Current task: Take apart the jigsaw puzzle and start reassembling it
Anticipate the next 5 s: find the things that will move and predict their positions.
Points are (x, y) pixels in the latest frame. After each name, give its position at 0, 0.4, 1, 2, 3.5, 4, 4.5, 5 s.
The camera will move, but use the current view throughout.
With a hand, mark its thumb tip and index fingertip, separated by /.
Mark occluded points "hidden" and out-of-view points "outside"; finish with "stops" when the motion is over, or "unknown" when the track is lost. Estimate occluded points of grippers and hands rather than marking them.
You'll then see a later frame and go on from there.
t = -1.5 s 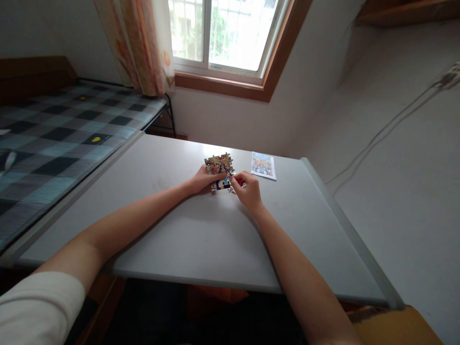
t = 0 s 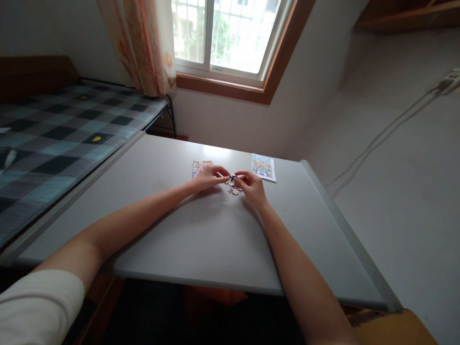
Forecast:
partly assembled colorful jigsaw puzzle: (201, 170) (201, 170) (204, 168) (215, 178) (226, 181) stops
left hand: (232, 179)/(230, 178) (230, 181)/(229, 180) (212, 174)/(210, 157) (224, 185)/(225, 164) (231, 180)/(231, 175) stops
right hand: (233, 179)/(235, 177) (233, 179)/(232, 177) (242, 179)/(240, 175) (234, 180)/(232, 177) (234, 176)/(236, 178) (232, 176)/(236, 182) (233, 177)/(235, 175) (233, 177)/(238, 166)

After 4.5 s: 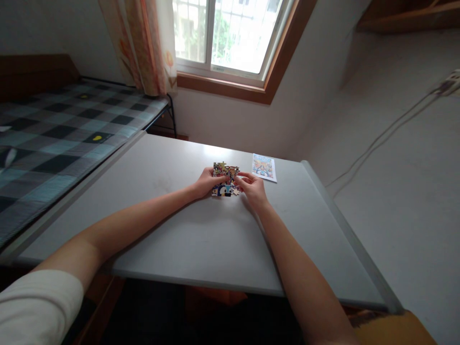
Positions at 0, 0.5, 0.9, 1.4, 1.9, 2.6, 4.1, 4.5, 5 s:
right hand: (234, 177)/(236, 175) (233, 177)/(239, 167) (235, 177)/(240, 165) (237, 176)/(242, 166) (235, 177)/(239, 167) (240, 174)/(238, 178) stops

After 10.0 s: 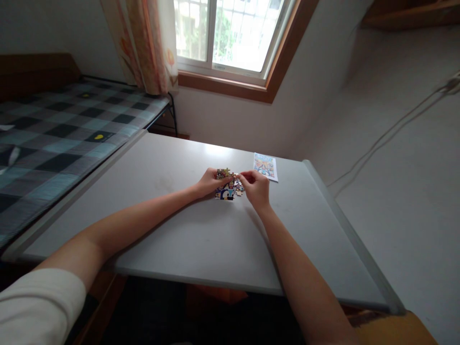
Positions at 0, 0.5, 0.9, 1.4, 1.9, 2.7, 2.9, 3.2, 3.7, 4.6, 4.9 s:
right hand: (240, 175)/(239, 177) (241, 175)/(242, 177) (250, 172)/(245, 171) (246, 174)/(245, 169) (235, 178)/(235, 179) (240, 174)/(240, 179) (245, 174)/(243, 180) (236, 176)/(235, 181) (237, 176)/(238, 182) stops

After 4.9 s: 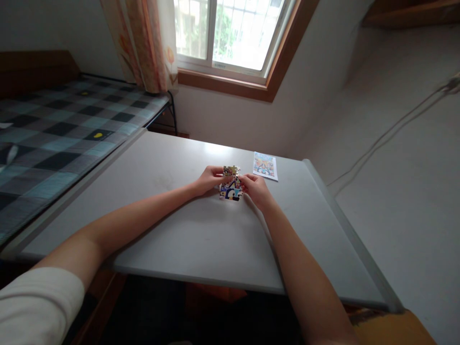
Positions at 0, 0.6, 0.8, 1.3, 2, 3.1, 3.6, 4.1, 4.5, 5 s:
partly assembled colorful jigsaw puzzle: (230, 183) (231, 183) (231, 183) (230, 185) (229, 187) (228, 187) (227, 187) (225, 194) stops
left hand: (234, 180)/(235, 176) (234, 181)/(235, 178) (233, 181)/(234, 179) (234, 180)/(235, 176) (234, 178)/(232, 182) (233, 176)/(233, 180) (233, 177)/(233, 181) (236, 186)/(230, 191) stops

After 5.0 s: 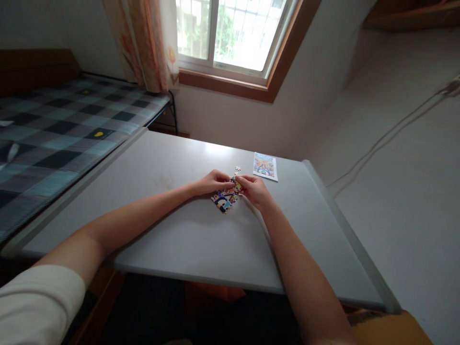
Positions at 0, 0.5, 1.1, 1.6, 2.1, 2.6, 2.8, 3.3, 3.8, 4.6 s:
right hand: (236, 177)/(235, 182) (234, 176)/(234, 180) (237, 177)/(236, 175) (238, 174)/(237, 171) (239, 174)/(236, 174) stops

